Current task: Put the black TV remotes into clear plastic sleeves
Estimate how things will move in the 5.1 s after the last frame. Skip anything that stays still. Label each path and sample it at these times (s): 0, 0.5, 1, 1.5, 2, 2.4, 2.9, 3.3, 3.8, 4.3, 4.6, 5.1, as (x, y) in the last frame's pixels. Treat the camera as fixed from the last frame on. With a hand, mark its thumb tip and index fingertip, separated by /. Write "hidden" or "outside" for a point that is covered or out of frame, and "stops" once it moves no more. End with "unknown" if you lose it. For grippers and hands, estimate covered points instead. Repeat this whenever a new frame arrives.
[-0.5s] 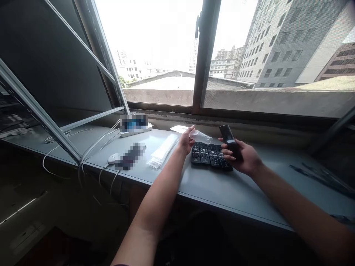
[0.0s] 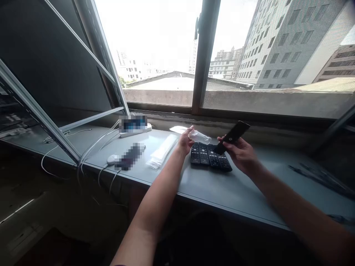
black TV remote: (231, 137) (228, 138) (220, 144) (216, 151) (213, 146) (208, 144) (207, 140) (204, 144) (204, 139) stops
clear plastic sleeve: (191, 134) (191, 134) (183, 131) (190, 132) (194, 129) (194, 129) (196, 127) (195, 134) (201, 133) (200, 137) (202, 138) (199, 136)
left hand: (194, 126)/(192, 129) (193, 126)/(193, 129) (183, 124)/(184, 125) (197, 125)/(197, 126) (208, 131)/(208, 129) (206, 130)/(204, 125) (214, 136)/(214, 132) (204, 127)/(203, 129) (214, 135)/(212, 136) (206, 128)/(206, 129) (209, 129)/(209, 131) (207, 129)/(207, 128)
right hand: (224, 143)/(226, 138) (222, 143)/(221, 137) (220, 144)/(219, 139) (216, 148)/(213, 143) (216, 146)/(213, 142) (215, 147)/(215, 156) (213, 150)/(212, 153) (210, 153)/(211, 157) (210, 154)/(209, 147) (210, 155)/(212, 160) (210, 153)/(212, 165) (214, 149)/(214, 159)

